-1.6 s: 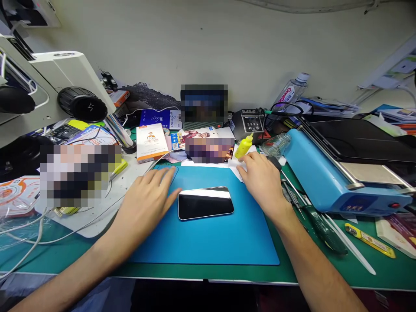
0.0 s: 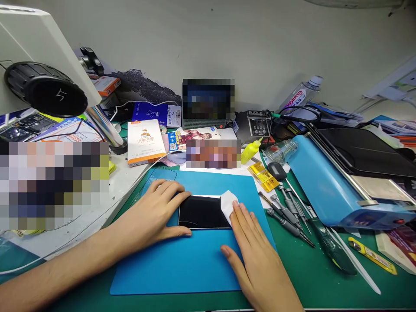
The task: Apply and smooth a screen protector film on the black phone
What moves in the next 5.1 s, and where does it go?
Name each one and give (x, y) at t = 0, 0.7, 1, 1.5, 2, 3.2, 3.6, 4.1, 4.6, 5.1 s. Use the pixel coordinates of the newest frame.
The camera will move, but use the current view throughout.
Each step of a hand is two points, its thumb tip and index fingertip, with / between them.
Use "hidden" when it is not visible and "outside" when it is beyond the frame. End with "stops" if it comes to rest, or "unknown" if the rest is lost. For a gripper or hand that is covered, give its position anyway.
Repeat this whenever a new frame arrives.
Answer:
white cleaning wipe: (229, 205) (221, 198) (224, 213) (219, 208) (213, 201) (196, 216) (189, 213) (182, 218) (181, 217) (178, 218)
left hand: (191, 232)/(190, 195) (191, 233)/(190, 194) (191, 233)/(190, 195) (190, 232)/(190, 195) (191, 233)/(190, 197) (189, 234)/(189, 195) (190, 233)/(192, 189) (187, 239)/(197, 193) (167, 209)/(194, 193) (168, 195)/(183, 184)
right hand: (223, 243)/(230, 207) (217, 233)/(221, 200) (218, 254)/(223, 215) (216, 246)/(219, 210) (209, 239)/(212, 205) (186, 260)/(194, 218) (179, 260)/(188, 217) (173, 261)/(179, 217) (169, 271)/(178, 222) (165, 272)/(175, 223)

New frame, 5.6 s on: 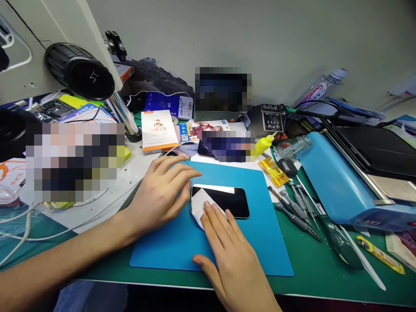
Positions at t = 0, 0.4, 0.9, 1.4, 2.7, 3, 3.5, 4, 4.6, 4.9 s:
white cleaning wipe: (201, 205) (213, 202) (227, 205) (235, 202) (258, 180) stops
yellow needle-tip squeeze bottle: (263, 145) (263, 145) (263, 145) (263, 145) (263, 145) (259, 146) (257, 182) (241, 191) (241, 193) (247, 190)
left hand: (187, 183)/(199, 176) (188, 184)/(200, 176) (194, 189)/(203, 179) (206, 217)/(210, 183) (205, 213)/(209, 184) (205, 214)/(207, 183) (205, 219)/(199, 179) (204, 217)/(199, 183) stops
right hand: (193, 245)/(198, 208) (204, 241)/(207, 207) (219, 241)/(223, 210) (233, 232)/(233, 204) (263, 156)/(270, 143) (255, 150)/(261, 142) (256, 191)/(256, 172) (240, 202)/(237, 188) (242, 202)/(235, 191) (247, 200)/(241, 188)

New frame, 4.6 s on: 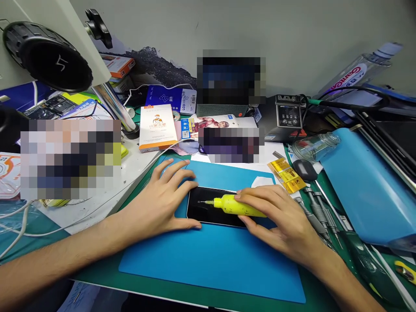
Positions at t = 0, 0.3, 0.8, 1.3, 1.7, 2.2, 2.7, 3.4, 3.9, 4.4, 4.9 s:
yellow needle-tip squeeze bottle: (241, 206) (249, 203) (265, 203) (278, 201) (282, 212) (285, 208) (278, 234) (242, 234) (297, 241) (297, 154) (277, 147)
right hand: (246, 211)/(237, 199) (252, 210)/(244, 196) (267, 209)/(257, 193) (280, 207)/(268, 191) (276, 194)/(272, 195) (275, 210)/(270, 195) (271, 238)/(266, 213) (246, 236)/(235, 216) (285, 237)/(287, 210) (288, 154)/(294, 140) (283, 179)/(283, 166)

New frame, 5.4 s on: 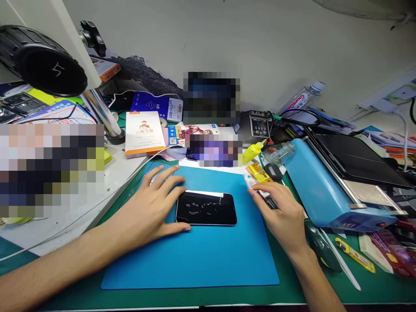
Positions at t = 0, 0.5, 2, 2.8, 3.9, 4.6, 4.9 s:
white cleaning wipe: (252, 184) (231, 207) (222, 195) (223, 209) (206, 194) (202, 210) (196, 194)
right hand: (250, 193)/(249, 189) (242, 222)/(232, 201) (212, 233)/(222, 198) (212, 246)/(221, 209) (187, 235)/(198, 198) (185, 258)/(194, 214) (181, 236)/(191, 199)

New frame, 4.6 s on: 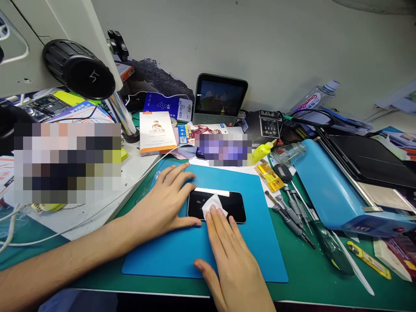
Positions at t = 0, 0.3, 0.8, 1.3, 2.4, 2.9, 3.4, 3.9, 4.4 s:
white cleaning wipe: (213, 206) (207, 191) (203, 191) (200, 191) (195, 199) (194, 204) (199, 205) (206, 207) (207, 206)
left hand: (201, 222)/(195, 188) (200, 219)/(195, 189) (200, 218)/(195, 188) (197, 220)/(195, 187) (171, 181)/(190, 177) (169, 172)/(190, 174) (173, 174)/(192, 177) (174, 174)/(192, 177) (171, 170)/(180, 181)
right hand: (196, 251)/(205, 210) (192, 231)/(202, 196) (189, 233)/(198, 196) (184, 235)/(191, 198) (175, 245)/(185, 207) (173, 245)/(184, 209) (178, 249)/(190, 211) (185, 248)/(199, 211) (186, 251)/(200, 212)

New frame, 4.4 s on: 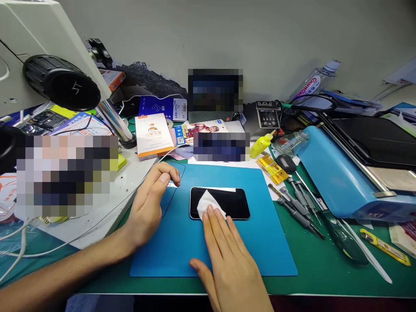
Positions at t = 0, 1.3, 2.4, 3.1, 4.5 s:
white cleaning wipe: (209, 205) (220, 186) (239, 201) (233, 186) (213, 195)
left hand: (166, 173)/(177, 182) (173, 176)/(181, 188) (187, 203)/(191, 212) (187, 204)/(190, 213) (184, 208)/(188, 216)
right hand: (191, 251)/(201, 212) (215, 222)/(218, 190) (234, 242)/(240, 208) (226, 225)/(233, 193) (207, 235)/(208, 201)

